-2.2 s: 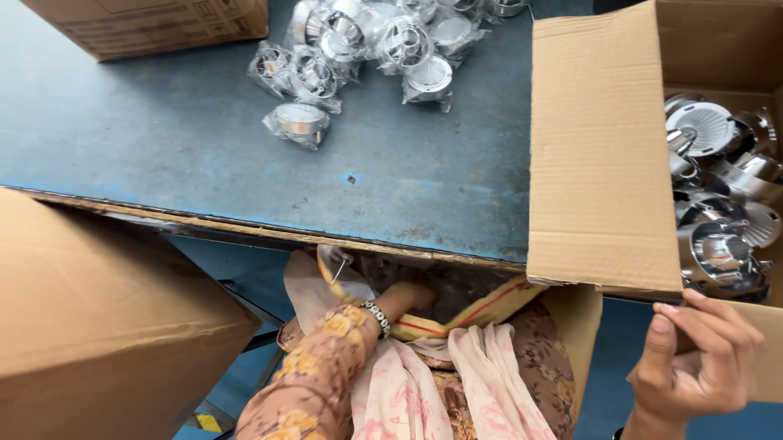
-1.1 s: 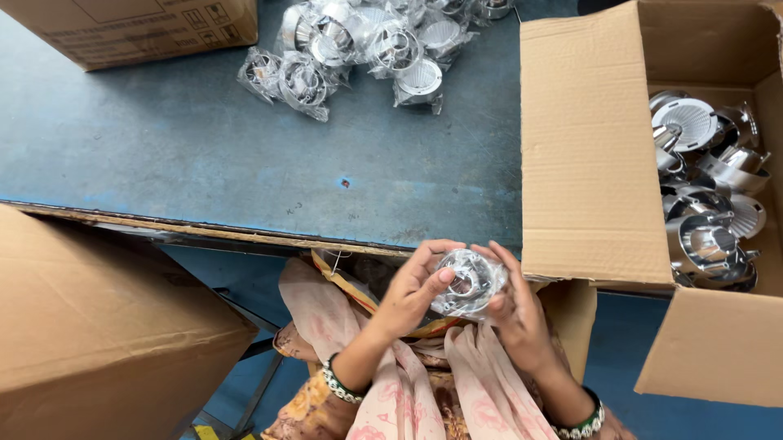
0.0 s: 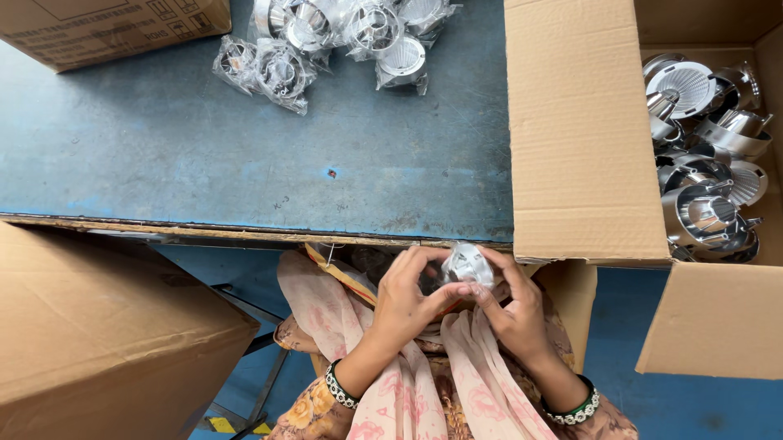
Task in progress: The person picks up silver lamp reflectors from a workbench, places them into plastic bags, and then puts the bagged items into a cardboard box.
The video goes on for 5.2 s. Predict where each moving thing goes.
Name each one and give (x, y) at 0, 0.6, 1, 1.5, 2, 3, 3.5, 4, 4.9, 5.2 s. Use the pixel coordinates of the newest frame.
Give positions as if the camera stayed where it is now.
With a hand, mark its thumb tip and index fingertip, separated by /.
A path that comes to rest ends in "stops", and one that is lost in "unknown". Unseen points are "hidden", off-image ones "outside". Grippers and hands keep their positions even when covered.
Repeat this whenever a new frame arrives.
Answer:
silver lamp reflector: (466, 268) (473, 304) (482, 299) (481, 292) (481, 295) (486, 303) (461, 282) (450, 284) (454, 273) (433, 274)
clear plastic bag: (466, 268) (470, 302) (480, 294) (478, 293) (477, 293) (486, 303) (462, 281) (450, 285) (451, 273) (428, 270)
left hand: (466, 289)/(448, 262) (433, 277)/(431, 279) (442, 264)/(439, 264) (458, 298)/(455, 269) (454, 295)/(446, 288) (453, 321)/(446, 319) (444, 291)/(439, 283) (450, 301)/(446, 287) (406, 270)/(405, 268) (374, 251)/(378, 247)
right hand: (473, 287)/(482, 251) (490, 305)/(455, 271) (500, 299)/(469, 262) (460, 322)/(468, 260) (470, 326)/(466, 270) (536, 319)/(491, 280) (506, 296)/(489, 248) (474, 292)/(475, 284) (523, 269)/(517, 264) (521, 258)/(511, 259)

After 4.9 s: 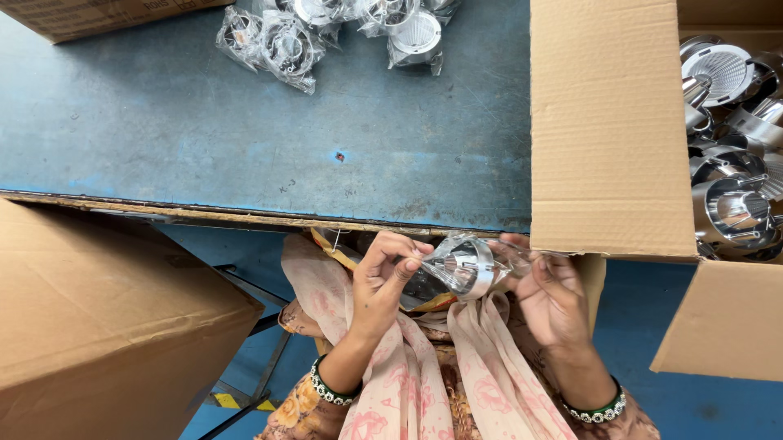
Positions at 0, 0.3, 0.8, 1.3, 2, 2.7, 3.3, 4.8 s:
silver lamp reflector: (466, 266) (444, 267) (431, 283) (471, 295) outside outside outside hidden
silver lamp reflector: (416, 35) (416, 35) (416, 35) (416, 35) (416, 35) (416, 35) (416, 35) (476, 263)
clear plastic bag: (462, 265) (438, 262) (426, 261) (415, 275) (431, 258) hidden hidden hidden
clear plastic bag: (416, 43) (416, 43) (416, 43) (416, 43) (416, 43) (416, 43) (416, 43) (474, 263)
left hand: (416, 261)/(414, 258) (383, 240)/(387, 236) (397, 232)/(405, 234) (392, 235)/(397, 236) (427, 265)/(434, 259) (418, 279)/(420, 275) (402, 99)/(388, 57) (456, 284)/(453, 252)
right hand: (537, 263)/(531, 258) (535, 251)/(525, 253) (455, 298)/(460, 266) (467, 342)/(489, 318) outside (641, 299)/(668, 291) (496, 326)/(509, 319) (503, 260)/(493, 240)

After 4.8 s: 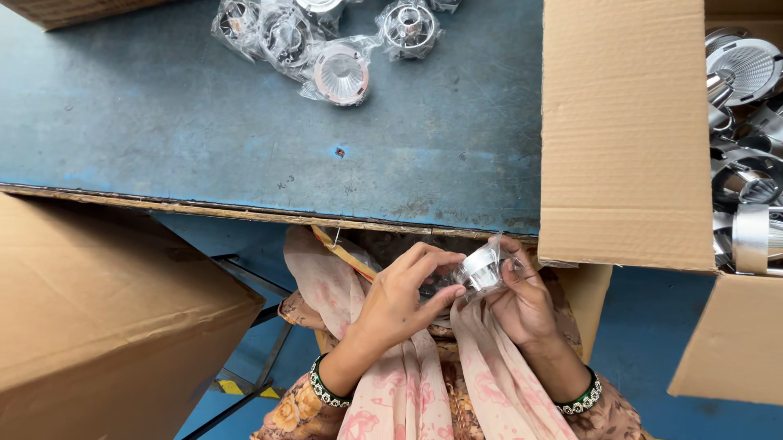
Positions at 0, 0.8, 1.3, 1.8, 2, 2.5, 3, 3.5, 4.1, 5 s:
silver lamp reflector: (482, 269) (472, 274) (476, 271) (465, 266) (459, 268) (463, 278) (466, 297) (469, 289) (450, 277) (450, 282)
clear plastic bag: (481, 269) (470, 271) (471, 270) (466, 263) (462, 266) (470, 282) (468, 293) (478, 285) (460, 279) (467, 279)
left hand: (461, 289)/(459, 257) (444, 269)/(447, 256) (443, 263)/(446, 266) (444, 271)/(441, 266) (454, 288)/(448, 276) (463, 293)/(469, 268) (459, 295)/(457, 286) (442, 268)/(440, 271) (416, 257)/(421, 243) (454, 302)/(455, 247)
right hand: (510, 262)/(499, 241) (498, 266)/(488, 245) (506, 261)/(490, 244) (477, 293)/(490, 259) (466, 288)/(471, 261) (484, 282)/(489, 277) (477, 293)/(484, 290) (524, 288)/(530, 283) (519, 293)/(517, 287) (501, 285)/(496, 278)

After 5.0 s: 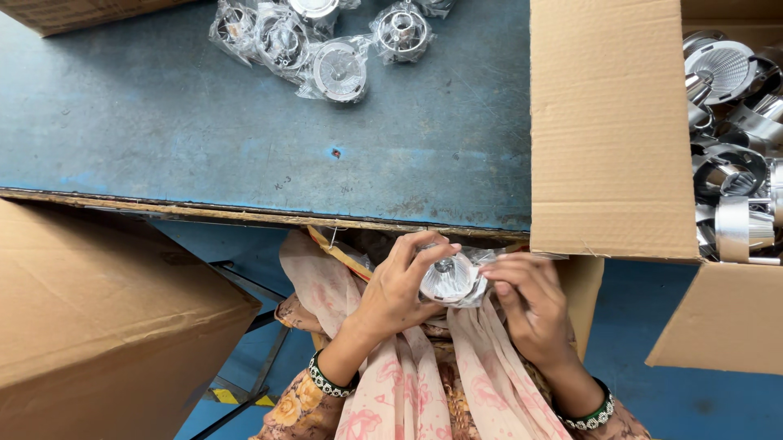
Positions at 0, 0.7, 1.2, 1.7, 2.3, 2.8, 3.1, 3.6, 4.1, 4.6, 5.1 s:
silver lamp reflector: (448, 277) (472, 294) outside (727, 130) stops
silver lamp reflector: (338, 71) (338, 71) (338, 71) (338, 71) (338, 71) (338, 71) (362, 74) (452, 280) (466, 285) (461, 277) (458, 287)
clear plastic bag: (465, 274) (489, 290) (443, 258) (439, 259) hidden hidden hidden hidden hidden hidden hidden
clear plastic bag: (335, 71) (335, 71) (335, 71) (335, 71) (335, 71) (335, 71) (364, 74) (451, 281) (465, 282) (461, 275) (460, 283)
left hand: (452, 299)/(453, 244) (453, 309)/(475, 261) (432, 269)/(433, 242) (437, 286)/(438, 247) (430, 264)/(427, 258) (368, 102)/(335, 55) (364, 90)/(343, 43) (446, 294)/(445, 292) (469, 306)/(467, 256) (462, 304)/(461, 244) (472, 319)/(460, 245)
right hand: (498, 282)/(493, 275) (491, 302)/(499, 277) (780, 265)/outside outside (769, 238)/outside (564, 299)/(574, 298) (521, 313)/(528, 308) (474, 283)/(453, 253) (481, 294)/(475, 254) (466, 290)/(478, 270) (468, 290)/(474, 286)

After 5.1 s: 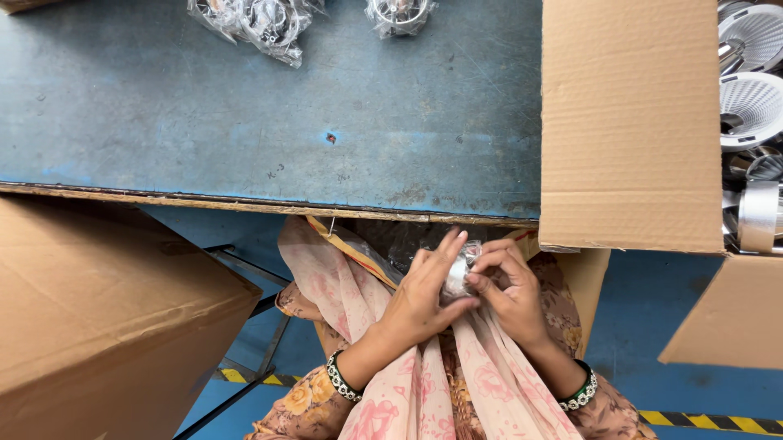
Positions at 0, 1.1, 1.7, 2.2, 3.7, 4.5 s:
silver lamp reflector: (460, 273) (450, 264) (438, 260) (440, 268) (496, 274) hidden
clear plastic bag: (462, 269) (462, 265) (462, 258) (451, 268) (435, 269) (439, 247)
left hand: (476, 306)/(462, 231) (461, 293)/(446, 241) (455, 285)/(441, 235) (453, 293)/(445, 235) (448, 304)/(446, 238) (436, 262)/(433, 223)
right hand: (470, 276)/(477, 272) (501, 256)/(503, 249) (501, 275)/(510, 236) (475, 273)/(466, 259) (534, 291)/(538, 283) outside

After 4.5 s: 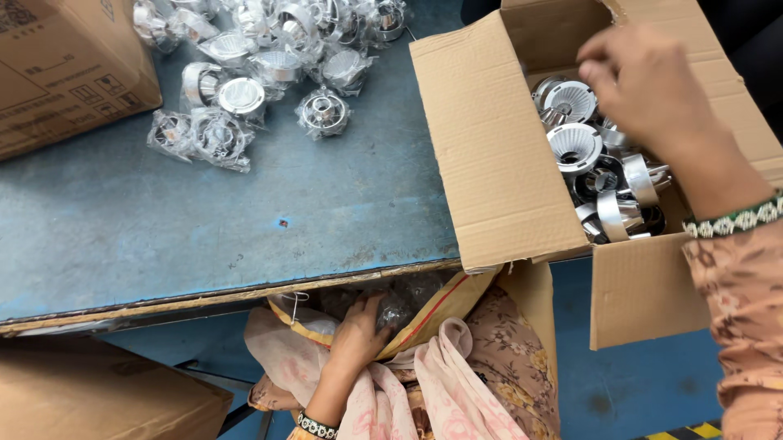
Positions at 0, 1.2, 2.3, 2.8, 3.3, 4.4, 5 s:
bagged silver lamp reflector: (323, 112) (323, 112) (323, 112) (323, 112) (323, 112) (377, 316) (394, 323)
open cardboard box: (585, 141) (586, 132) hidden (546, 154) stops
left hand: (391, 326)/(382, 289) (390, 331)/(382, 296) (375, 301)/(372, 287) (395, 320)/(396, 305) (322, 167)/(324, 144) (356, 328)/(348, 327) (379, 345)/(380, 292)
right hand: (586, 66)/(592, 61) (699, 105)/(773, 46) unknown

